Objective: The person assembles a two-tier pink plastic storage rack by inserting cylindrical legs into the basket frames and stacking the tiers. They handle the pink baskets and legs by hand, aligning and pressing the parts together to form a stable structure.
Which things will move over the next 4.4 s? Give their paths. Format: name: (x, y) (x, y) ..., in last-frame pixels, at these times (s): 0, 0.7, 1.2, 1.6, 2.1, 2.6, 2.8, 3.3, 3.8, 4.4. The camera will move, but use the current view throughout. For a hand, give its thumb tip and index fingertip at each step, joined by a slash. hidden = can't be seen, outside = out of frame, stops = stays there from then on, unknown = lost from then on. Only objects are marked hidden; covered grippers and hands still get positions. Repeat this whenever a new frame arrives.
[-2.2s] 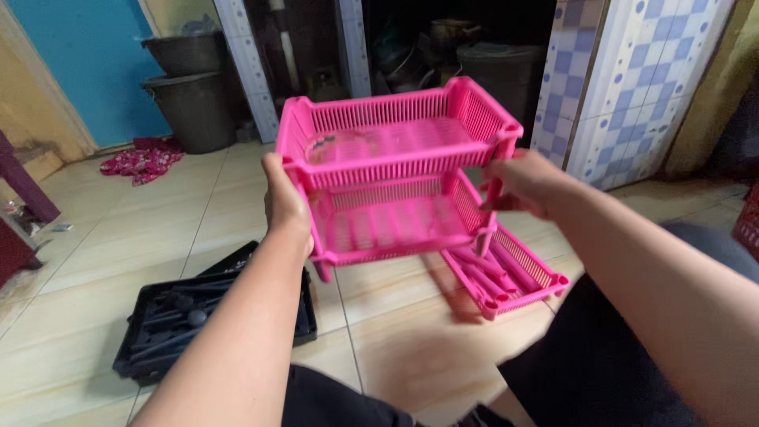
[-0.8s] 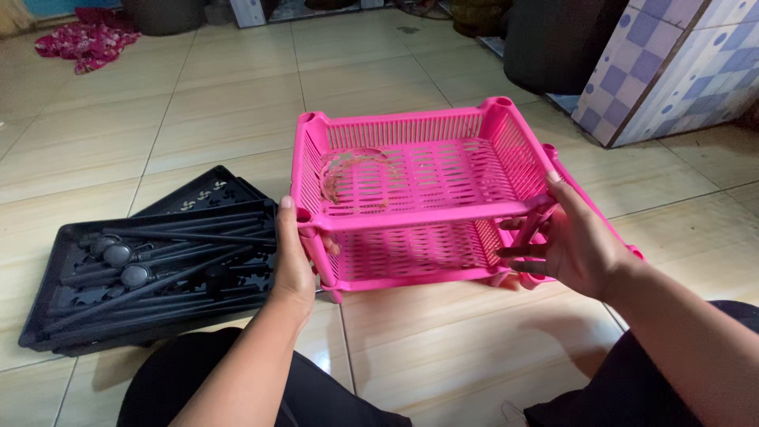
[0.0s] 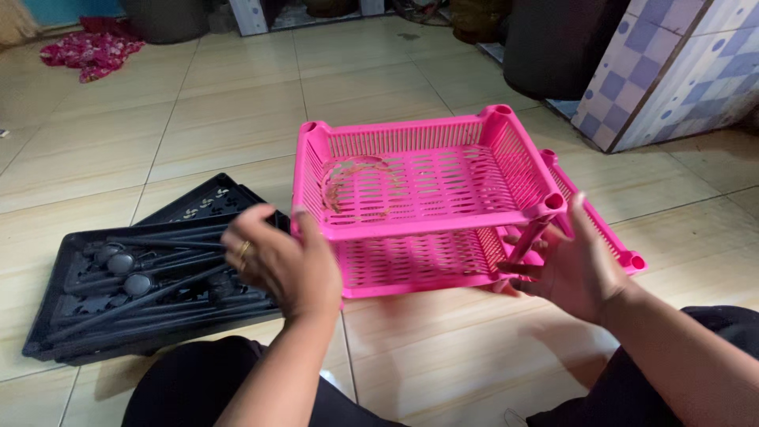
pink two-tier basket rack: (421, 199) (417, 202) (408, 199) (408, 200) (404, 198) (403, 194) (402, 193) (397, 189) (408, 189) (384, 194)
left hand: (315, 211)/(285, 215) (446, 200)/(425, 184) (505, 226)/(501, 217) (509, 228)/(504, 219) (534, 230)/(502, 233) (529, 232)/(498, 237) (530, 231)/(498, 235) (484, 256)/(473, 237) (378, 267)/(387, 228) (451, 249)/(449, 227)
right hand: (579, 188)/(513, 219) (558, 206)/(499, 234) (532, 210)/(480, 225) (535, 209)/(480, 229) (530, 213)/(477, 228) (526, 215)/(485, 223) (523, 213)/(482, 225) (567, 181)/(526, 206) (516, 173)/(485, 198) (468, 211)/(428, 232)

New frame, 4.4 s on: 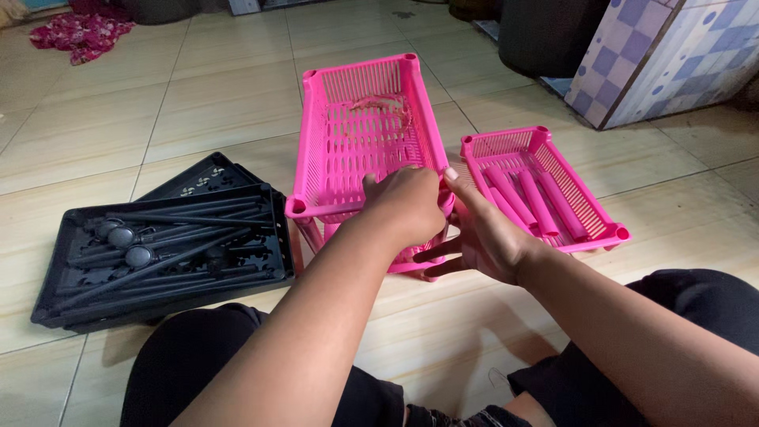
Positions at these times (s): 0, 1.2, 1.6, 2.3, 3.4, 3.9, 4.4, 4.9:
pink two-tier basket rack: (368, 160) (367, 159) (399, 165) (367, 170) (376, 166) (373, 164) (367, 166) (367, 168)
pink cylindrical leg: hidden hidden hidden hidden hidden (550, 158) (561, 89) (528, 91)
left hand: (434, 213)/(433, 193) (442, 219)/(431, 208) (389, 245)/(394, 206) (453, 207)/(445, 150) (462, 214)/(459, 164) (468, 206)/(460, 164) (470, 186)/(462, 185) (450, 185)/(452, 176)
right hand: (449, 173)/(412, 198) (457, 182)/(427, 213) (523, 117)/(505, 140) (501, 156)/(461, 181) (532, 230)/(552, 224) (533, 181)/(549, 188) (512, 121)/(499, 129) (485, 138)/(489, 139)

